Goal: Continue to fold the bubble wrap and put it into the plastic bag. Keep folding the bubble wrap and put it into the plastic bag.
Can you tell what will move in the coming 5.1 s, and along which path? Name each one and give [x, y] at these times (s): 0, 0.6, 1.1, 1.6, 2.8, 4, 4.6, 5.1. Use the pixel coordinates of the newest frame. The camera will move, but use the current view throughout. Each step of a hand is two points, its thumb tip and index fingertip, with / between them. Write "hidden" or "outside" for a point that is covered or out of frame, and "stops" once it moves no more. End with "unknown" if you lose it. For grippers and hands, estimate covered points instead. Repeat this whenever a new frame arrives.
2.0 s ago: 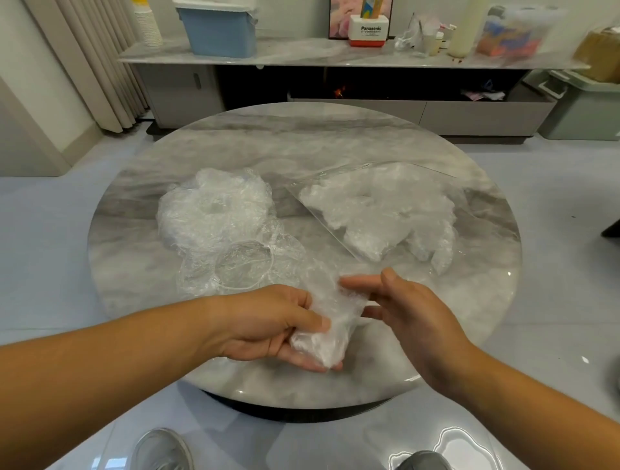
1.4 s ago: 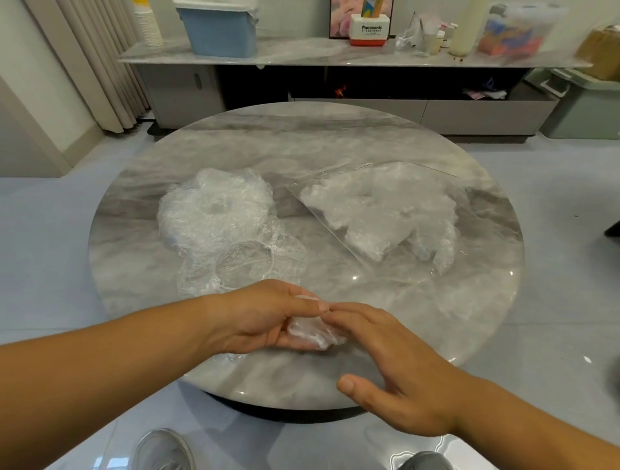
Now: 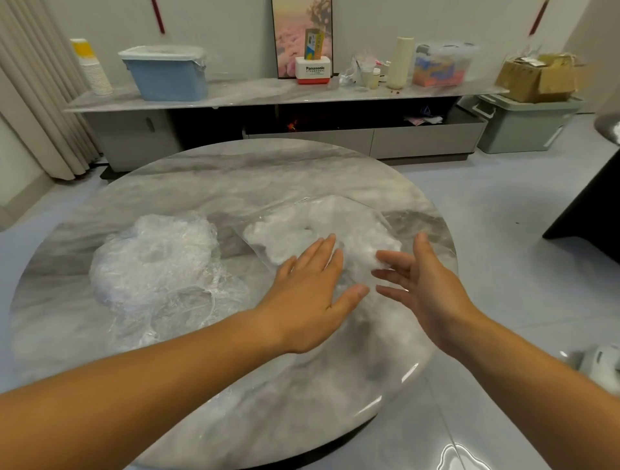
clear crinkled plastic cover: [180, 312] [180, 312] [180, 312] [180, 312] [192, 329] [210, 347] [218, 349] [202, 369]
clear plastic bag: [329, 247] [308, 252] [308, 256] [310, 261] [311, 255] stops
left hand: [362, 286]/[344, 245] [343, 297]/[341, 255] [329, 304]/[329, 264] [279, 298]/[288, 283] [161, 427]/[192, 380] [178, 367]/[176, 362] [190, 363]/[175, 320] [193, 382]/[185, 318]
right hand: [417, 233]/[376, 254] [379, 184]/[330, 212] [372, 204]/[346, 226] [317, 239]/[309, 262] [202, 414]/[209, 382] [212, 376]/[251, 397] [210, 298]/[232, 324] [196, 359]/[195, 356]

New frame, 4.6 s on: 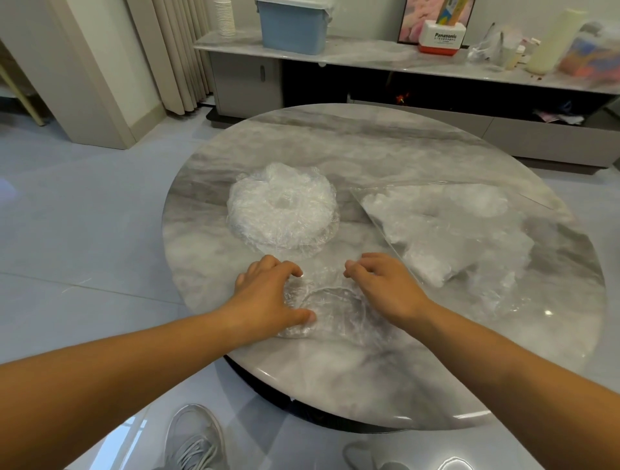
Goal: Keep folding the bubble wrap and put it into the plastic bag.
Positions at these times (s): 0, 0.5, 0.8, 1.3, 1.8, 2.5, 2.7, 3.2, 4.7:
clear crinkled plastic cover: [331, 306] [323, 321] [314, 339] [312, 343] [342, 348] [354, 344] [355, 346] [359, 308] [400, 292]
left hand: [319, 313]/[305, 268] [323, 330]/[315, 270] [327, 321]/[309, 291] [308, 322]/[275, 321] [337, 292]/[337, 320] [342, 327]/[343, 322] [366, 333]/[348, 303] [366, 314]/[369, 308] [398, 285]/[399, 272]
right hand: [348, 258]/[358, 288] [351, 313]/[338, 309] [345, 391]/[328, 331] [343, 394]/[334, 363] [346, 398]/[328, 366] [361, 409]/[359, 386] [364, 408]/[358, 383] [389, 366]/[369, 335] [443, 307]/[408, 302]

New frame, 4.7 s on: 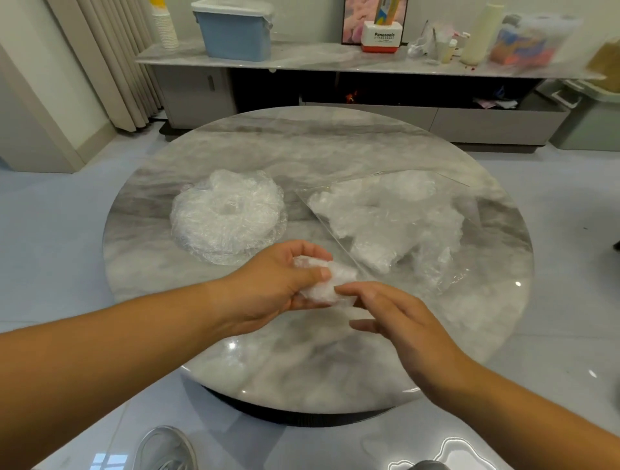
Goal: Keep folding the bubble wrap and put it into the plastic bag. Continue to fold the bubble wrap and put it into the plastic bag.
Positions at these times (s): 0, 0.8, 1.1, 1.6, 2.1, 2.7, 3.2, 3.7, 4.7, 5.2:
clear plastic bag: [393, 225] [405, 223] [398, 221] [393, 224] [381, 228] [380, 229] [388, 239] [395, 229] stops
left hand: [329, 275]/[331, 262] [460, 268]/[434, 224] [447, 265]/[434, 236] [435, 267]/[410, 222] [414, 275]/[407, 232] [398, 279]/[400, 240] [357, 259]/[359, 269] [251, 253]/[242, 248] [248, 255]/[246, 223] [264, 351]/[282, 312]
right hand: [360, 289]/[334, 289] [541, 220]/[474, 239] [490, 198]/[426, 226] [485, 177]/[412, 209] [445, 163]/[387, 197] [448, 172]/[389, 201] [444, 225]/[428, 250] [297, 299]/[302, 268] [327, 283]/[330, 260] [319, 334]/[309, 322]

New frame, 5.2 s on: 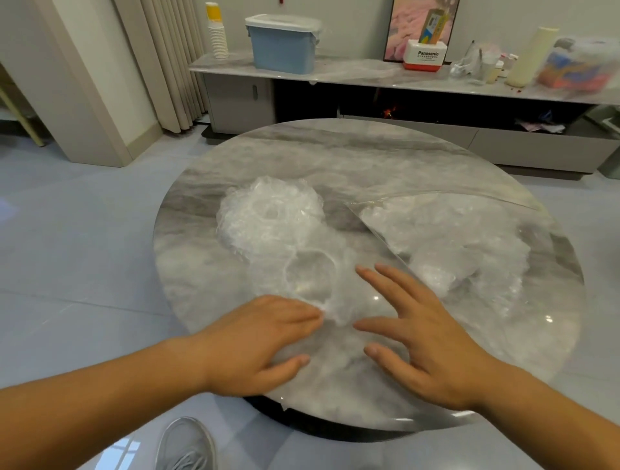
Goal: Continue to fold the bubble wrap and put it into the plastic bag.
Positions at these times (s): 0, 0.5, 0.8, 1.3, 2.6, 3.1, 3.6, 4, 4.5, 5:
clear crinkled plastic cover: [308, 276] [333, 306] [328, 301] [328, 309] [307, 324] [309, 329] [345, 340] [343, 337] [352, 319] [361, 332]
left hand: [306, 354]/[324, 318] [324, 328]/[320, 308] [310, 308]/[301, 289] [315, 310]/[295, 259] [295, 310]/[276, 302] [315, 319]/[301, 311] [310, 330]/[341, 322] [335, 313]/[332, 302] [351, 324]/[349, 318] [360, 339]/[374, 332]
right hand: [365, 345]/[351, 332] [369, 337]/[349, 332] [348, 326]/[356, 350] [339, 274]/[343, 295] [330, 371]/[328, 357] [317, 374]/[309, 350] [368, 353]/[352, 333] [356, 396]/[346, 371] [392, 336]/[378, 316] [406, 306]/[369, 304]

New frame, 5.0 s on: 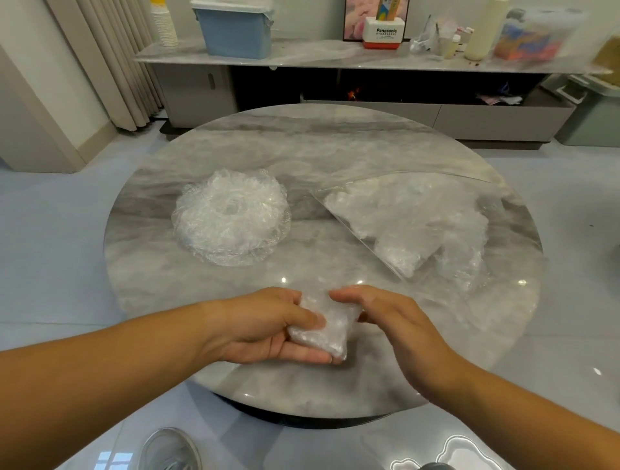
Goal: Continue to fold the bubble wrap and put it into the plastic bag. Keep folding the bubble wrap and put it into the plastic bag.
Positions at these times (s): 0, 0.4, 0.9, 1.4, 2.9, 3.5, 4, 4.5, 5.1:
clear crinkled plastic cover: [325, 325] [308, 320] [351, 275] [429, 245] hidden hidden hidden hidden hidden
clear plastic bag: [414, 226] [414, 226] [414, 226] [429, 227] [390, 238] [390, 237] [399, 234] stops
left hand: [325, 331]/[341, 322] [324, 285]/[337, 320] [351, 276]/[360, 249] [453, 236]/[457, 230] [429, 280]/[431, 244] [421, 284]/[420, 245] [275, 234]/[278, 233] [247, 242]/[242, 221] [263, 363]/[280, 327]
right hand: [364, 294]/[331, 295] [329, 381]/[314, 309] [391, 276]/[362, 282] [618, 214]/[540, 234] [499, 169]/[423, 197] [494, 209]/[449, 225] [296, 290]/[279, 280] [330, 280]/[337, 256] [310, 356]/[300, 328]

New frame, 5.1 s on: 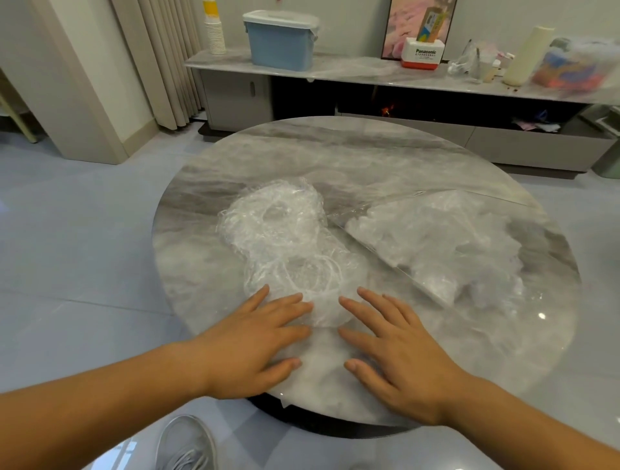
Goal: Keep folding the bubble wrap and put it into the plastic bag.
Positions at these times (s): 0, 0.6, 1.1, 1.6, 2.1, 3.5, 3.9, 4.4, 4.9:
clear crinkled plastic cover: [312, 279] [344, 308] [355, 319] [357, 312] [344, 312] [339, 345] [325, 344] [359, 357] [367, 349]
clear crinkled plastic cover: [295, 268] [305, 275] [273, 253] [266, 257] stops
left hand: [300, 360]/[315, 328] [315, 315]/[310, 266] [303, 286]/[290, 253] [343, 330]/[329, 335] [331, 325]/[327, 254] [316, 335]/[287, 322] [318, 336]/[301, 325] [330, 332]/[355, 340] [356, 322]/[348, 312]
right hand: [346, 358]/[334, 331] [401, 343]/[386, 348] [401, 369]/[384, 362] [388, 335]/[374, 332] [356, 300]/[351, 305] [358, 411]/[348, 378] [346, 409]/[332, 355] [377, 389]/[363, 362] [370, 411]/[362, 384]

